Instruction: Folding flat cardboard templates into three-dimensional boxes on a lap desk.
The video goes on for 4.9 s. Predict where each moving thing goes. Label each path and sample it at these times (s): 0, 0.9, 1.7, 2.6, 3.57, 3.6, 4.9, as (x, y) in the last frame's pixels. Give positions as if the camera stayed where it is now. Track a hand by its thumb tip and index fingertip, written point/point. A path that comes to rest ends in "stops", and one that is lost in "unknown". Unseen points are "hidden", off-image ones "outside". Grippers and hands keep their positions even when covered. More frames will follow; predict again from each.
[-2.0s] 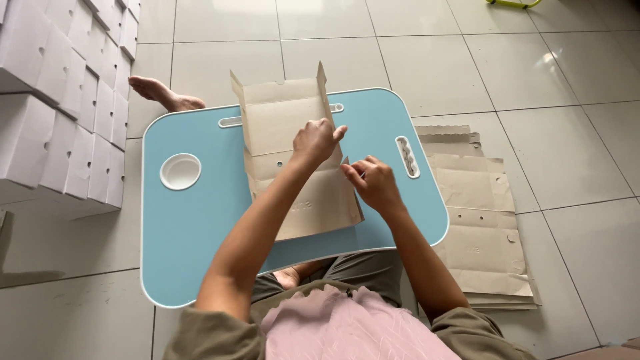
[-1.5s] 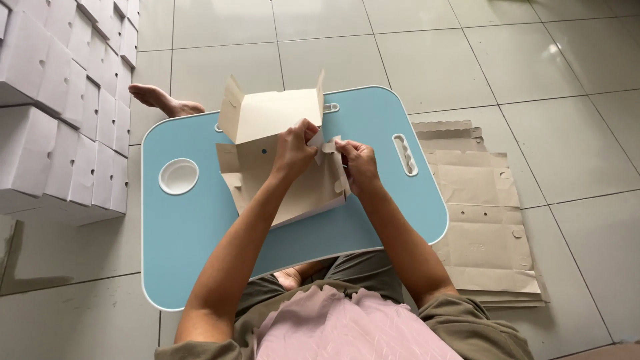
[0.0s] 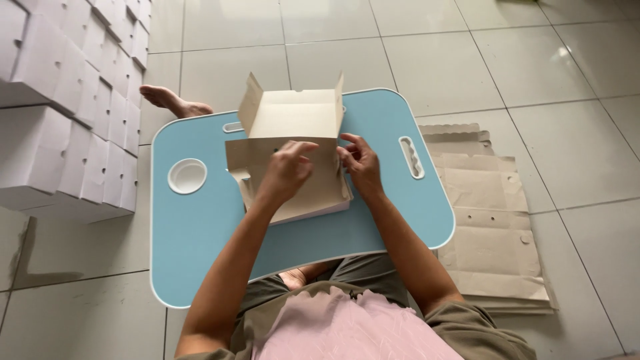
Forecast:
white and brown cardboard box: (292, 152) (290, 156) (297, 162) (294, 163) (293, 151) (293, 151) (249, 148)
left hand: (309, 168)/(317, 147) (241, 183)/(237, 170) (259, 181)/(247, 172) (223, 137)/(225, 141) (250, 135)/(247, 136) (252, 133)/(248, 135) (290, 132)/(291, 131)
right hand: (337, 148)/(341, 136) (256, 145)/(255, 156) (272, 191)/(257, 175) (358, 110)/(351, 106) (319, 141)/(346, 100) (317, 143)/(345, 100) (314, 147)/(312, 132)

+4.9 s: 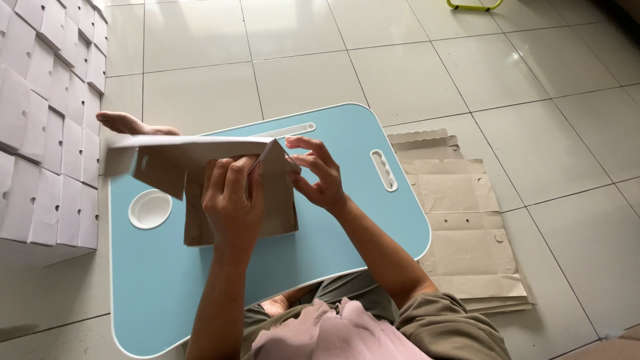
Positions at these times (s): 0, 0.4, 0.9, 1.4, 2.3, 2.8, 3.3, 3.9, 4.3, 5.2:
white and brown cardboard box: (215, 180) (233, 181) (233, 172) (234, 172) (229, 169) (227, 170) (230, 174) (238, 165) (258, 183) (266, 185)
left hand: (258, 162)/(258, 161) (287, 163)/(289, 156) (291, 159)/(287, 153) (292, 159)/(291, 155) (288, 166)/(287, 163) (288, 166)/(285, 162) (288, 169)/(291, 167) (300, 175)/(300, 154) (223, 180)/(196, 185) (243, 210)/(226, 184)
right hand: (286, 172)/(283, 157) (310, 151)/(301, 152) (311, 153)/(302, 154) (309, 153)/(300, 153) (303, 157)/(296, 156) (300, 159)/(293, 159) (295, 163)/(290, 158) (290, 168)/(304, 153) (319, 140)/(327, 138) (221, 223)/(243, 237)

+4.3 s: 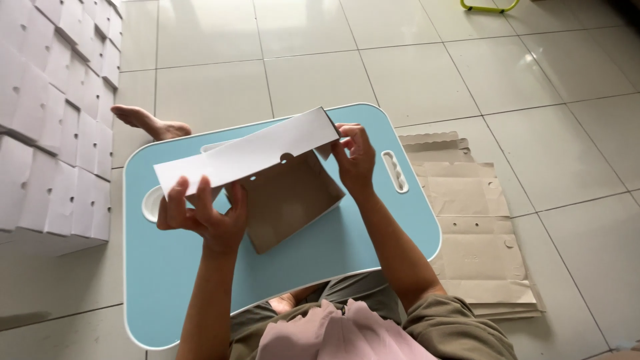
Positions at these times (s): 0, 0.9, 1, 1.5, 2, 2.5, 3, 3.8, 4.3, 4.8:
white and brown cardboard box: (268, 178) (276, 180) (278, 178) (283, 172) (283, 176) (289, 175) (291, 183) (288, 182) (275, 193) (273, 204)
left hand: (234, 174)/(208, 179) (253, 205)/(237, 179) (245, 203)/(240, 179) (236, 202)/(232, 197) (245, 198)/(238, 202) (237, 199)/(240, 191) (257, 216)/(227, 197) (230, 187)/(230, 177) (207, 179)/(215, 165) (181, 195)/(170, 160)
right hand: (328, 137)/(336, 135) (232, 217)/(253, 232) (244, 207)/(272, 226) (264, 181)/(277, 190) (259, 208)/(256, 208) (260, 202)/(264, 193) (264, 200)/(258, 180) (320, 178)/(323, 172) (324, 160)/(322, 160) (334, 169)/(318, 146)

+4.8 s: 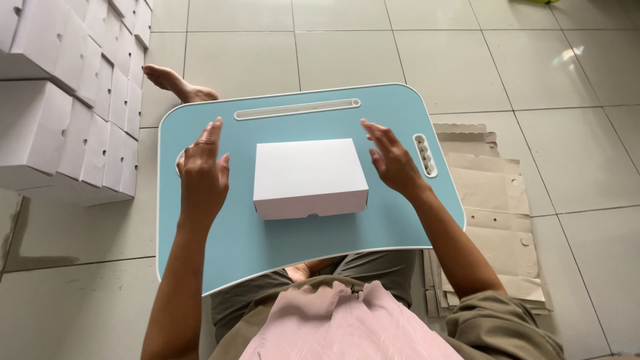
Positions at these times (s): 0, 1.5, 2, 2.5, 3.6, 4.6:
white and brown cardboard box: (309, 177) (169, 186) outside outside hidden hidden
flat cardboard box template: (488, 226) (488, 226) (488, 226) (488, 226) (488, 226) (575, 167)
left hand: (223, 158)/(219, 122) (150, 220)/(109, 211) outside outside (414, 202)/(420, 175) (398, 189)/(406, 163)
right hand: (373, 148)/(362, 122) (229, 175)/(212, 150) (167, 199)/(143, 185) (180, 205)/(166, 198) (471, 229)/(496, 219) (525, 171)/(525, 181)

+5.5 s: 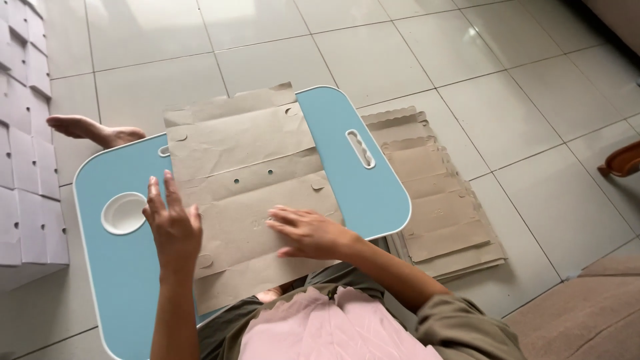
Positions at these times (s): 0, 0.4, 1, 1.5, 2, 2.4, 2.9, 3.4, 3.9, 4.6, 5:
flat cardboard box template: (252, 190) (248, 190) (248, 190) (251, 191) (252, 191) (249, 190) (248, 192) (247, 177) (246, 181) (239, 182) (251, 191)
left hand: (196, 209)/(169, 173) (262, 314)/(254, 266) (240, 280)/(234, 256) (296, 286)/(276, 246) (279, 293)/(254, 247) (252, 289)/(240, 250) (212, 279)/(188, 247) (257, 213)/(245, 181) (284, 225)/(278, 195) (284, 226)/(278, 196) (282, 223)/(274, 202)
right hand: (278, 256)/(270, 223) (324, 270)/(310, 236) (329, 236)/(330, 233) (285, 287)/(277, 240) (296, 286)/(295, 229) (318, 263)/(316, 214) (345, 219)/(341, 209) (298, 152)/(306, 123) (261, 153)/(246, 134) (236, 133)/(234, 117) (247, 171)/(245, 156)

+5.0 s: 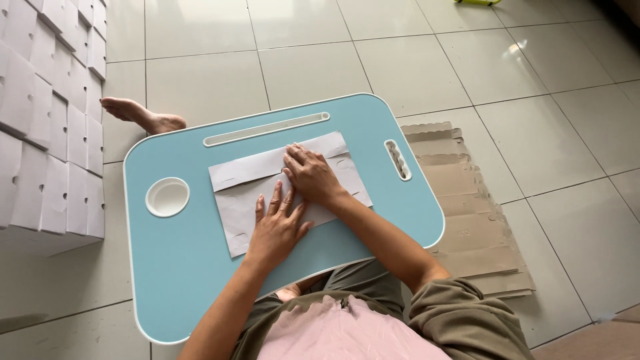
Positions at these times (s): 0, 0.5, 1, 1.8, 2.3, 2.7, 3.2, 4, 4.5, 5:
left hand: (312, 224)/(306, 203) (313, 163)/(297, 141) (254, 177)/(240, 155) (308, 174)/(299, 150) (250, 173)/(230, 153) (248, 175)/(229, 154) (303, 184)/(292, 159) (248, 179)/(225, 157) (248, 180)/(227, 159) (286, 181)/(276, 155)
right hand: (283, 170)/(282, 155) (292, 168)/(287, 153) (286, 160)/(299, 141) (307, 153)/(322, 129) (299, 154)/(315, 131) (282, 167)/(293, 140) (305, 159)/(318, 133) (286, 215)/(282, 185) (244, 189)/(251, 163) (312, 156)/(319, 133)

